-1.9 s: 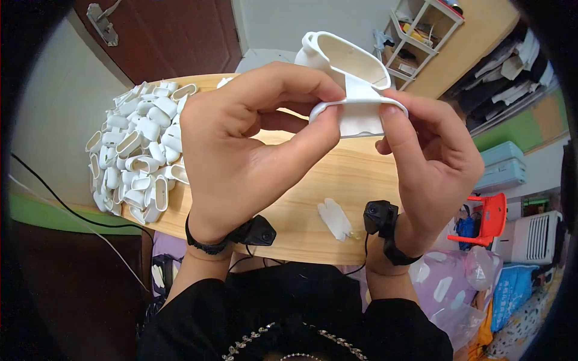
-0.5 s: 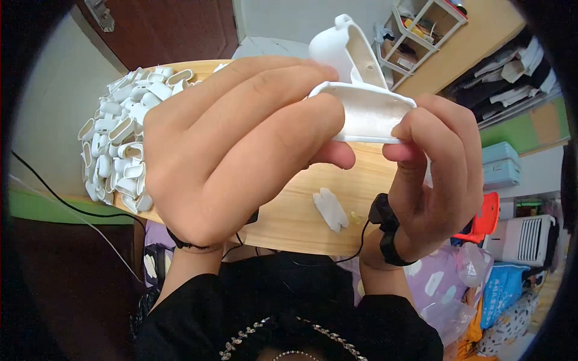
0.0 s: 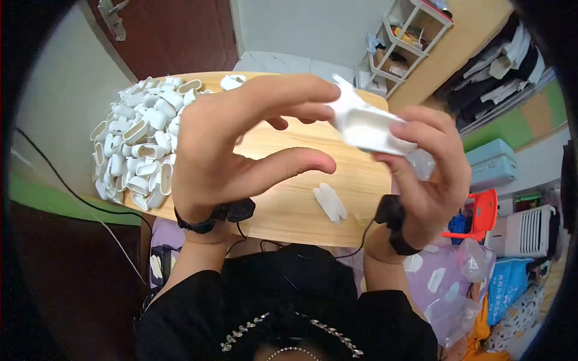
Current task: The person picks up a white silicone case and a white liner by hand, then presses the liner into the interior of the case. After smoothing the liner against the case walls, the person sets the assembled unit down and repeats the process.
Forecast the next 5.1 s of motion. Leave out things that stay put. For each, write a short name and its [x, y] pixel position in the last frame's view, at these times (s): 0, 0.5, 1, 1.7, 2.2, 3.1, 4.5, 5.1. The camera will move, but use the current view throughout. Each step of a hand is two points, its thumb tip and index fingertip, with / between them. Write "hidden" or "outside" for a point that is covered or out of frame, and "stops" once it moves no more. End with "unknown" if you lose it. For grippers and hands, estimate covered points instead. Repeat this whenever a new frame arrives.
white silicone case: [370, 124] [405, 203] hidden hidden hidden hidden hidden hidden
white silicone case: hidden [243, 105] [255, 107] [265, 95] [286, 68] [331, 52] [338, 71] [331, 77]
stack of white liners: [330, 202] [330, 202] [327, 201] [297, 139] [302, 142] [314, 119] stops
thin white liner: hidden hidden hidden hidden [303, 139] [354, 66] [343, 94] [336, 99]
left hand: [327, 162]/[321, 86] [243, 110]/[232, 95] [257, 121]/[242, 94] [268, 106]/[258, 87] [285, 77]/[274, 59] [322, 101]/[320, 52] [324, 91]/[319, 67] [315, 96]/[316, 71]
right hand: [381, 147]/[397, 126] [403, 207]/[410, 209] [331, 211]/[340, 203] [304, 150]/[307, 145] [312, 149]/[314, 147] [347, 104]/[351, 75] [363, 90]/[369, 71] [362, 90]/[363, 75]

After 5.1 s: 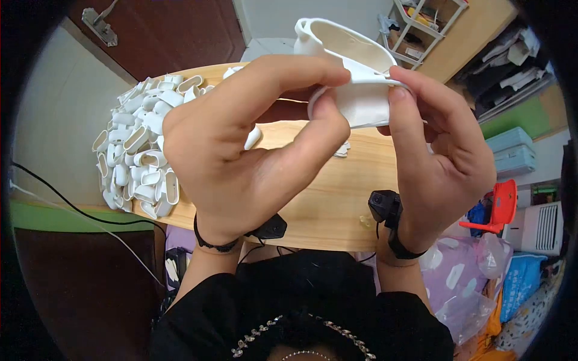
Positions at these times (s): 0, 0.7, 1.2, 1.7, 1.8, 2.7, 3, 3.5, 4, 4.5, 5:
white silicone case: [355, 74] [387, 89] [403, 105] [341, 83] [341, 86] [340, 78] [345, 70] [365, 74] [371, 64] [450, 186] hidden
thin white liner: [363, 106] [402, 120] [411, 133] [353, 106] [348, 110] [346, 108] [353, 101] [367, 109] [372, 93] hidden hidden
left hand: [333, 102]/[333, 67] [352, 144]/[357, 117] [333, 159]/[355, 132] [321, 98]/[309, 85] [322, 104]/[314, 88] [311, 98]/[316, 80] [318, 103]/[325, 65] [331, 133]/[309, 110] [339, 114]/[323, 99] [288, 59]/[274, 30] [280, 97]/[263, 69]
right hand: [397, 91]/[399, 70] [414, 144]/[429, 127] [414, 144]/[431, 140] [372, 112]/[388, 88] [369, 104]/[387, 68] [369, 92]/[368, 70] [377, 87]/[379, 63] [375, 141]/[401, 119] [376, 118]/[393, 102] [450, 206]/[458, 201] [326, 149]/[327, 139]

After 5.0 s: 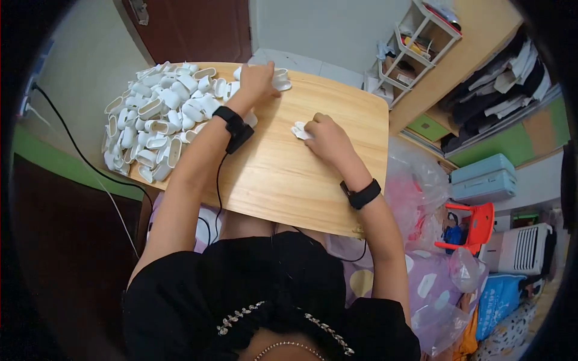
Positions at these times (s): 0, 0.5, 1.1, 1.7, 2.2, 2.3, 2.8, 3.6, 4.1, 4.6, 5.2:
white silicone case: [280, 79] [283, 80] [300, 77] [289, 49] [312, 117] [314, 117] [328, 30] [324, 33] [337, 43] [329, 45] [326, 50]
thin white liner: hidden hidden [327, 109] [337, 89] [338, 123] [349, 119] [353, 47] [333, 58] [337, 69] [333, 68] [332, 72]
left hand: [278, 96]/[268, 71] [287, 91]/[280, 78] [297, 87]/[290, 70] [287, 59]/[274, 43] [310, 122]/[307, 108] [310, 123]/[309, 110] [324, 70]/[328, 42] [312, 73]/[316, 41] [316, 65]/[322, 46] [313, 64]/[317, 49] [315, 68]/[318, 56]
right hand: [309, 138]/[311, 131] [311, 138]/[312, 136] [335, 111]/[335, 112] [360, 91]/[354, 92] [342, 126]/[340, 128] [356, 120]/[357, 121] [349, 74]/[352, 54] [361, 75]/[376, 53] [362, 68]/[367, 60] [349, 68]/[355, 63] [350, 70]/[356, 60]

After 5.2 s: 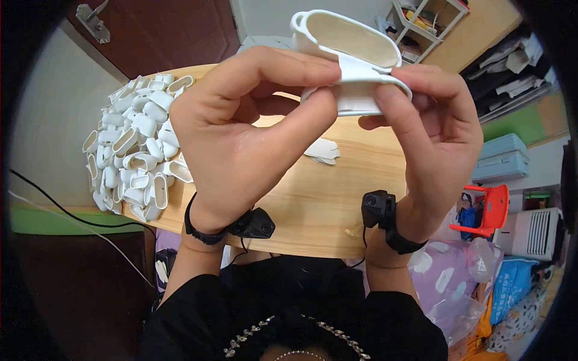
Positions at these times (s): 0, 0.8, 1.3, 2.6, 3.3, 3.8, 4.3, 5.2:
white silicone case: [352, 65] [352, 79] [350, 98] [359, 89] [336, 313] [386, 275] hidden hidden
white silicone case: [228, 146] [228, 146] [228, 146] [228, 146] [228, 146] [228, 146] [243, 139] [255, 198]
thin white liner: [358, 98] [354, 112] [354, 110] [364, 113] [328, 320] hidden hidden hidden
left hand: [326, 91]/[331, 69] [319, 143]/[313, 111] [329, 126]/[323, 84] [350, 128]/[358, 98] [308, 329]/[320, 295] [262, 186]/[247, 171] [248, 151]/[233, 125] [248, 192]/[260, 181]
right hand: [387, 91]/[398, 75] [367, 144]/[385, 116] [369, 140]/[388, 117] [397, 102]/[395, 85] [338, 337]/[349, 332] [397, 285]/[406, 284] [345, 185]/[351, 173] [318, 157]/[321, 157]

